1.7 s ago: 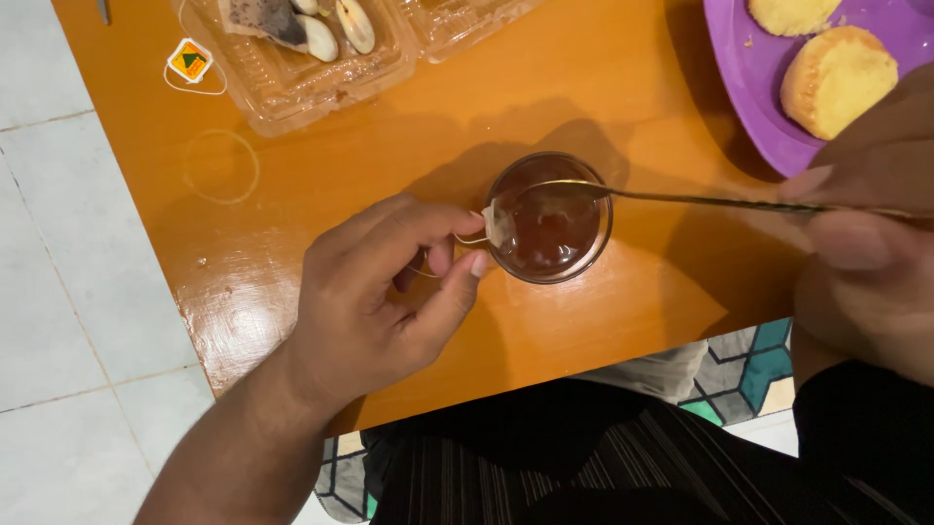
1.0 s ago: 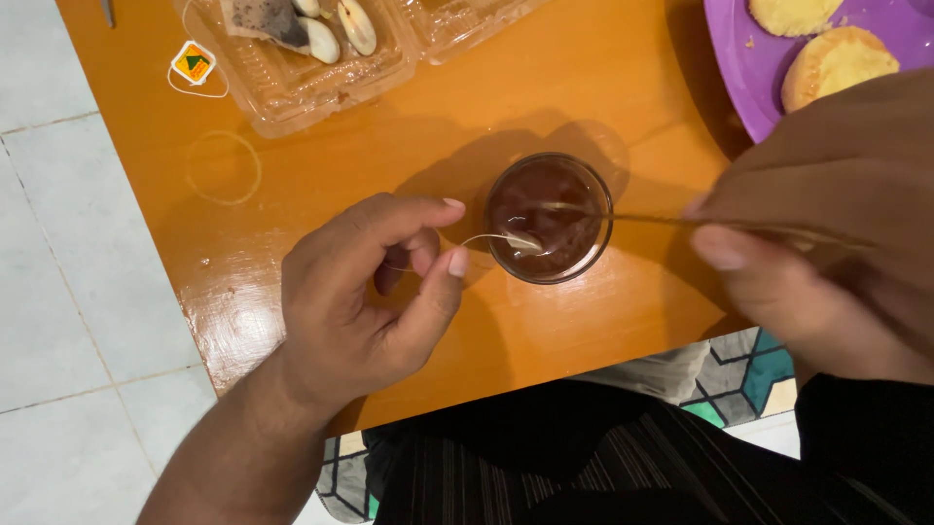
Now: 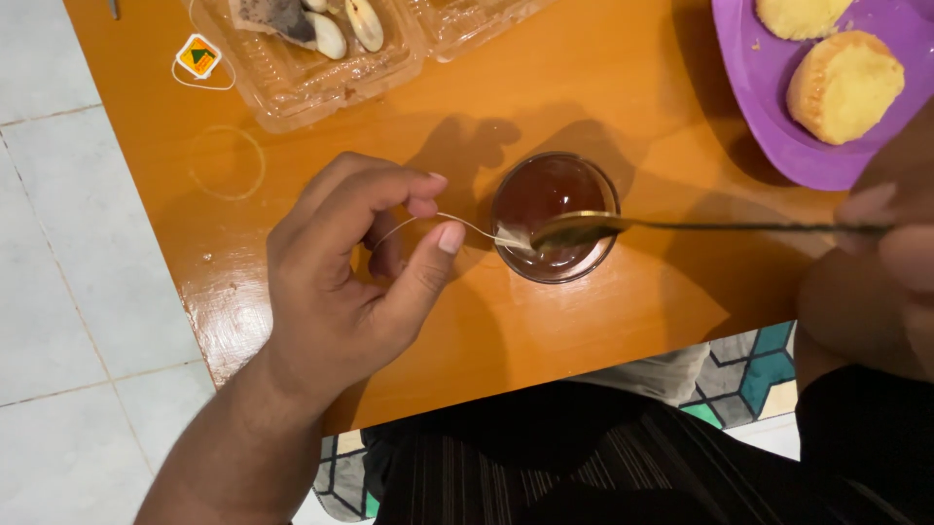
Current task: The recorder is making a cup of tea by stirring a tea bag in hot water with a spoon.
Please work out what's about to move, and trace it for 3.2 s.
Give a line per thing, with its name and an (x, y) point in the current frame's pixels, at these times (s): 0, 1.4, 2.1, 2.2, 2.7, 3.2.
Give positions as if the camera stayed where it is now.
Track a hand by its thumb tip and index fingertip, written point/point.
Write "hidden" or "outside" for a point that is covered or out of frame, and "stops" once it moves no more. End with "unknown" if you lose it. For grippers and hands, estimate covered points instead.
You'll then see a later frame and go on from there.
long gold metal spoon: (730, 226) (668, 265) (700, 249) (700, 256) (705, 287) (668, 295)
tea bag with string: (515, 241) (505, 250) (540, 230) (540, 232) (530, 212) (517, 202)
left hand: (451, 223)/(433, 186) (455, 240)/(444, 197) (467, 247)/(454, 202) stops
right hand: (760, 228)/(768, 205) (708, 308)/(704, 266) (761, 287)/(755, 254) (730, 291)/(728, 249) (758, 329)/(748, 301) (729, 349)/(724, 316)

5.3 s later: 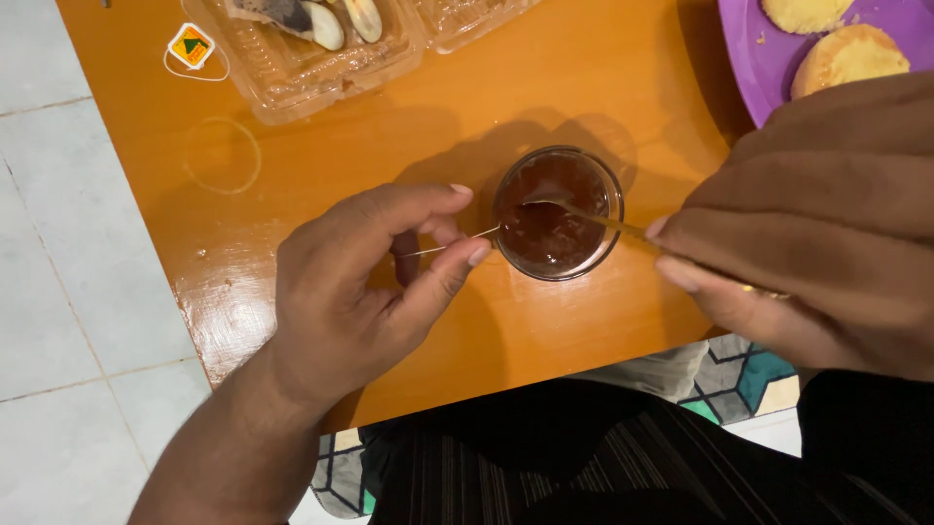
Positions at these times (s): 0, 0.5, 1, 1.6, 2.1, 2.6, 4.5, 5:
long gold metal spoon: (642, 238) (654, 247) (665, 257) (631, 244) hidden hidden (733, 213) (699, 231)
tea bag with string: (514, 223) (538, 228) (532, 236) (513, 239) (513, 230) (543, 210) (530, 213) (518, 232)
left hand: (479, 247)/(459, 195) (460, 233)/(443, 197) (488, 243)/(473, 208) (491, 248)/(482, 210) (488, 244)/(474, 208) (441, 217)/(427, 201) (459, 245)/(435, 248) (393, 207)/(398, 210)

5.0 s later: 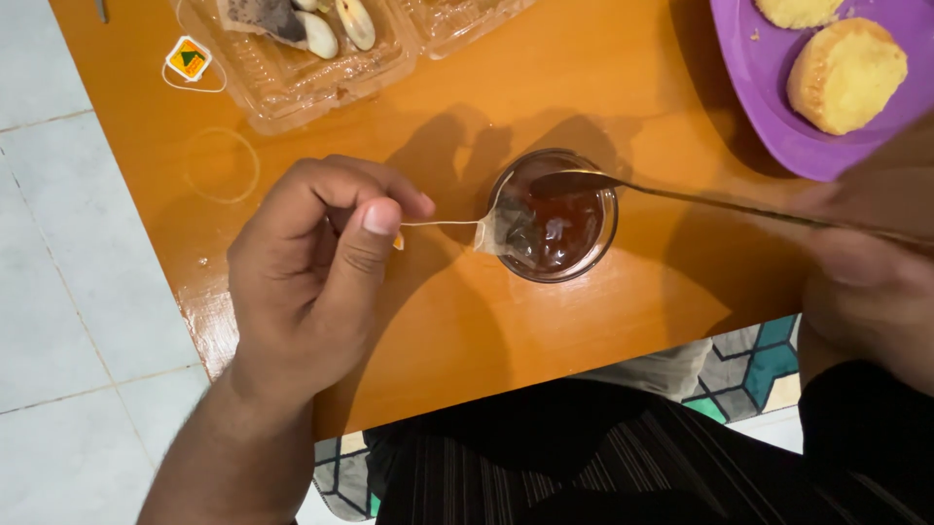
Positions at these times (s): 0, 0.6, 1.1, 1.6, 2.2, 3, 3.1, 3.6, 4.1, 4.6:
long gold metal spoon: (691, 229) (622, 263) (645, 254) (728, 220) (644, 235) (649, 202) (648, 210) (646, 207) (648, 211) (649, 238)
tea bag with string: (505, 232) (511, 239) (504, 241) (525, 243) (517, 249) (526, 251) (520, 250) (523, 252) (526, 245) (526, 244)
left hand: (379, 209)/(384, 212) (463, 250)/(450, 199) (470, 269)/(462, 215) (435, 233)/(423, 232) (471, 254)/(451, 244) (508, 287)/(494, 292) (503, 280)/(486, 273) (499, 263)/(496, 233) (502, 265)/(501, 251) (500, 268)/(500, 249)

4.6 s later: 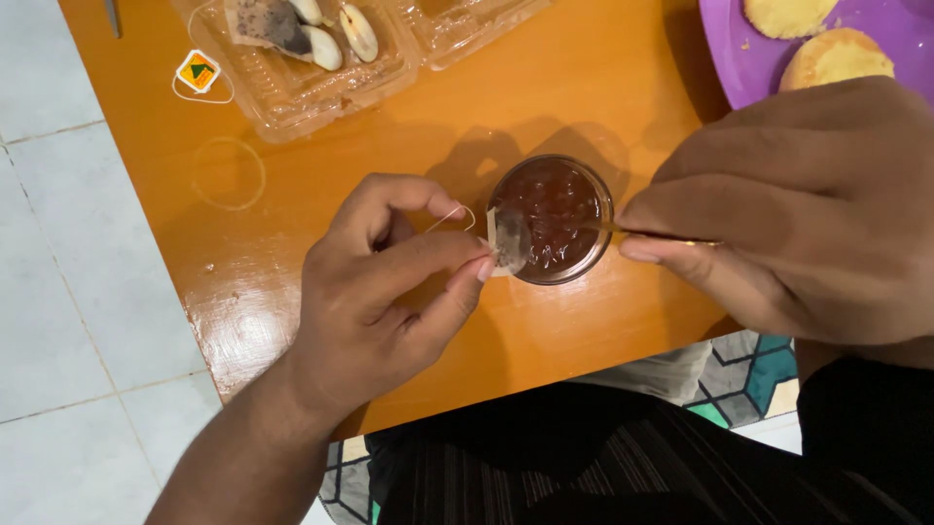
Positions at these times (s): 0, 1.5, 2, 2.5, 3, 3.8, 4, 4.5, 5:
long gold metal spoon: (625, 229) (621, 236) (636, 215) (619, 206) (612, 233) (621, 209) (623, 244) (624, 232) (623, 230)
left hand: (484, 265)/(482, 246) (482, 267)/(483, 205) (481, 262)/(483, 209) (481, 265)/(481, 214) (483, 266)/(483, 217) (481, 269)/(482, 223) stops
right hand: (626, 252)/(642, 216) (632, 243)/(646, 219) (652, 235)/(664, 211) (629, 234)/(645, 198) (610, 251)/(634, 218) (632, 234)/(650, 205) (628, 256)/(647, 231) (628, 245)/(653, 226) (638, 245)/(655, 223)

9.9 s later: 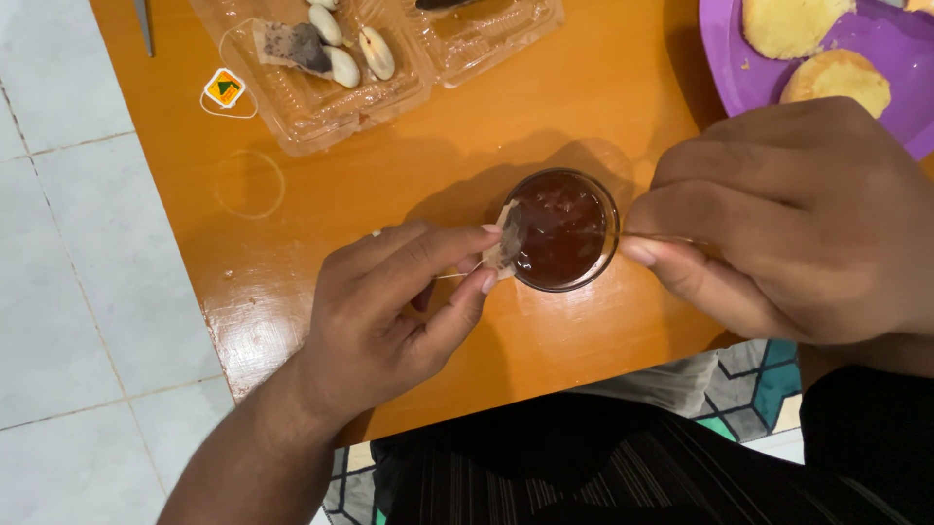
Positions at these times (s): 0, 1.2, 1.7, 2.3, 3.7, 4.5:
long gold metal spoon: (625, 233) (652, 183) (667, 180) (686, 242) (705, 271) (629, 263)
tea bag with string: (505, 241) (500, 228) (500, 230) (517, 245) (521, 254) (509, 255)
left hand: (487, 271)/(493, 230) (478, 256)/(477, 222) (484, 257)/(469, 190) (482, 259)/(464, 193) (488, 275)/(482, 220) (488, 277)/(485, 220)
right hand: (633, 242)/(649, 219) (679, 184)/(697, 167) (693, 195)/(704, 160) (735, 279)/(722, 237) (742, 319)/(740, 275) (672, 303)/(649, 267)

